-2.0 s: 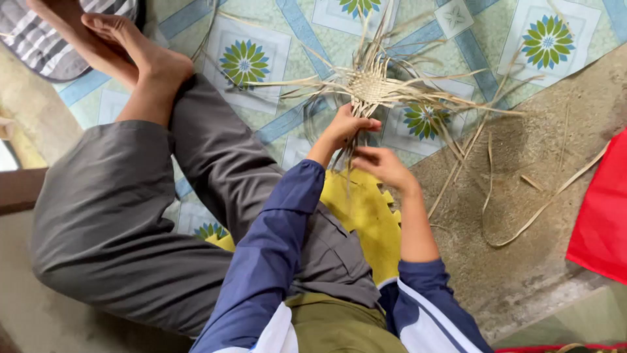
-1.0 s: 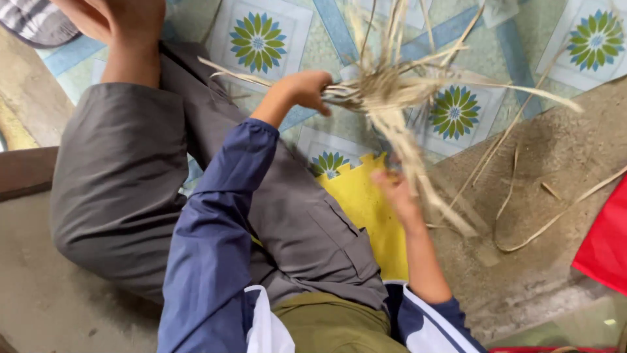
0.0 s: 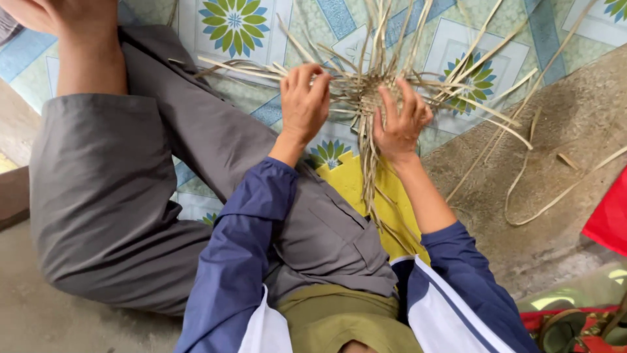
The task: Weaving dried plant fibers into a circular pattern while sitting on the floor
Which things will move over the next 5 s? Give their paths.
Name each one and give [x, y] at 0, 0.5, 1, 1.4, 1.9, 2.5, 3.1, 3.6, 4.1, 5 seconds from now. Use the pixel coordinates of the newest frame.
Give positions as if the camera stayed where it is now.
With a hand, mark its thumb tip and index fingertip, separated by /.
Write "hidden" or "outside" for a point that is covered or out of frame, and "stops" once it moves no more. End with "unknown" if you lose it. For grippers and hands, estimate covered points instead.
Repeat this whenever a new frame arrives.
woven dried-fiber base with radiating strips: [373, 94] [372, 87] [376, 85] [376, 83] [379, 87] [383, 90] [390, 95] [387, 87] [390, 90] [371, 112]
left hand: [329, 81]/[330, 79] [362, 97]/[355, 90] [366, 94]/[361, 93] [364, 91]/[350, 98] [369, 86]/[378, 78] [380, 119]/[373, 77] [405, 131]/[410, 89] [400, 125]/[409, 96] [401, 120]/[408, 102] [373, 103]/[358, 88]
right hand: [378, 103]/[383, 84] [377, 67]/[380, 65] [379, 66]/[382, 56] [377, 67]/[383, 55] [377, 69]/[380, 55] [401, 77]/[402, 56] [426, 64]/[427, 46] [379, 79]/[395, 79] [414, 69]/[423, 68] [384, 116]/[390, 106]

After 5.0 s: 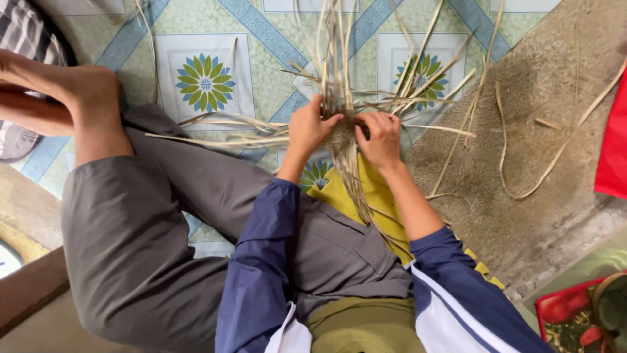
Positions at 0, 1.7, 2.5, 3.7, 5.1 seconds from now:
woven dried-fiber base with radiating strips: [341, 127] [337, 126] [341, 130] [349, 128] [336, 139]
left hand: [340, 119]/[323, 110] [313, 117]/[315, 115] [337, 118]/[335, 104] [348, 111]/[338, 109] [339, 125]/[333, 116]
right hand: [354, 128]/[356, 118] [595, 127]/[586, 91] [349, 118]/[349, 104] [360, 115]/[359, 110] [340, 120]/[342, 112]

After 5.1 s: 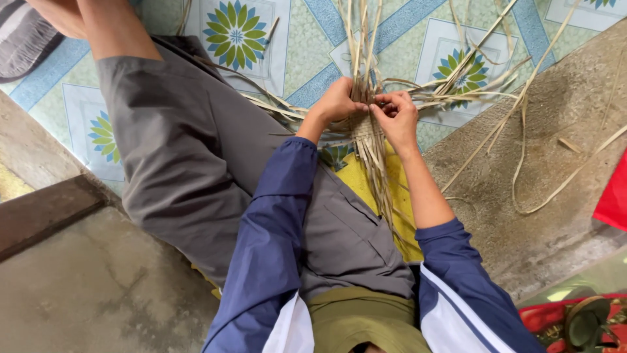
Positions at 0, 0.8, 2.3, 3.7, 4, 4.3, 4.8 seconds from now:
right hand: [374, 105]/[377, 97] [367, 111]/[371, 98] [378, 101]/[382, 102] [391, 149]/[383, 131] [465, 104]/[419, 82] [397, 108]/[404, 100] [380, 108]/[401, 101]

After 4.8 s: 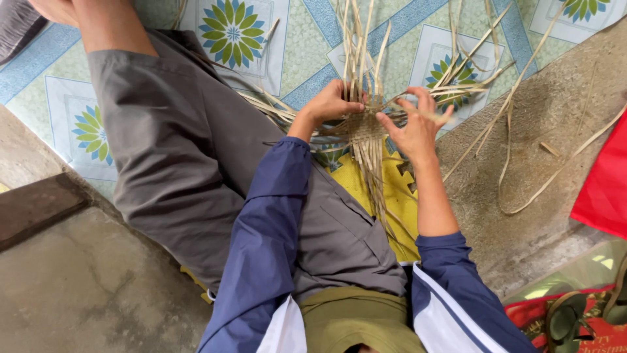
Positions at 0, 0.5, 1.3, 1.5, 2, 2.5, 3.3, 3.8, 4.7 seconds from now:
left hand: [368, 110]/[366, 103] [369, 110]/[366, 103] [366, 111]/[364, 102] [364, 111]/[365, 103] [368, 113]/[360, 110] [366, 133]/[375, 122] [369, 121]/[375, 116] [370, 120]/[372, 107] [380, 135]/[376, 115]
right hand: [377, 112]/[396, 106] [377, 122]/[391, 113] [377, 116]/[383, 98] [376, 111]/[381, 92] [373, 112]/[377, 102] [369, 110]/[374, 101] [374, 106]/[377, 102] [381, 124]/[375, 120] [389, 144]/[377, 149]

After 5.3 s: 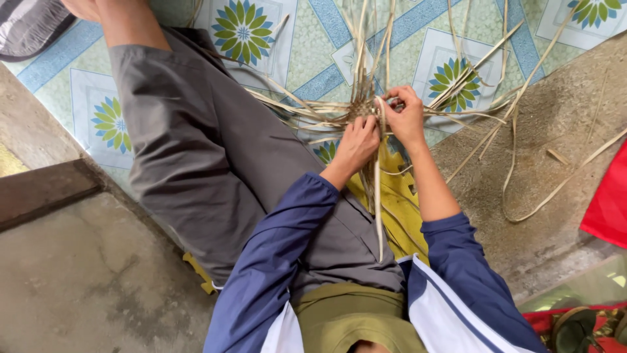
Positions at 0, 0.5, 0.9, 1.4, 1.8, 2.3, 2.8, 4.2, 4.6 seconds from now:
left hand: [373, 132]/[374, 126] [365, 124]/[373, 108] [352, 106]/[337, 79] [368, 113]/[362, 107] [363, 117]/[368, 112] [366, 105]/[363, 103] [371, 109]/[369, 105] [375, 103]/[365, 94] [358, 94]/[355, 78]
right hand: [375, 100]/[382, 98] [380, 105]/[376, 96] [369, 106]/[370, 100] [372, 107]/[375, 107] [374, 107]/[378, 105] [377, 118]/[372, 112] [370, 110]/[376, 97] [377, 106]/[376, 99] [375, 105]/[375, 95]

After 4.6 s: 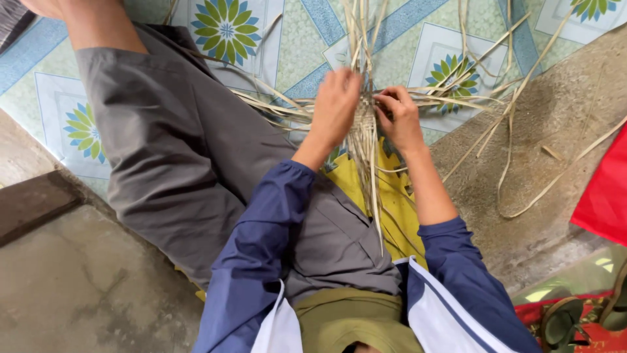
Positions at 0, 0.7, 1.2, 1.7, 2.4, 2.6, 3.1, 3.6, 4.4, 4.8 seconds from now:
left hand: [357, 95]/[354, 79] [359, 100]/[362, 96] [362, 114]/[362, 86] [367, 109]/[367, 103] [370, 107]/[370, 95] [372, 105]/[370, 98] [372, 104]/[368, 96] [367, 101]/[367, 97] stops
right hand: [375, 106]/[375, 96] [371, 111]/[372, 94] [369, 109]/[371, 94] [375, 86]/[374, 82] [392, 102]/[393, 95] [397, 104]/[397, 97] [382, 94]/[383, 93] [381, 104]/[388, 102] [373, 104]/[376, 93] [377, 102]/[378, 95]

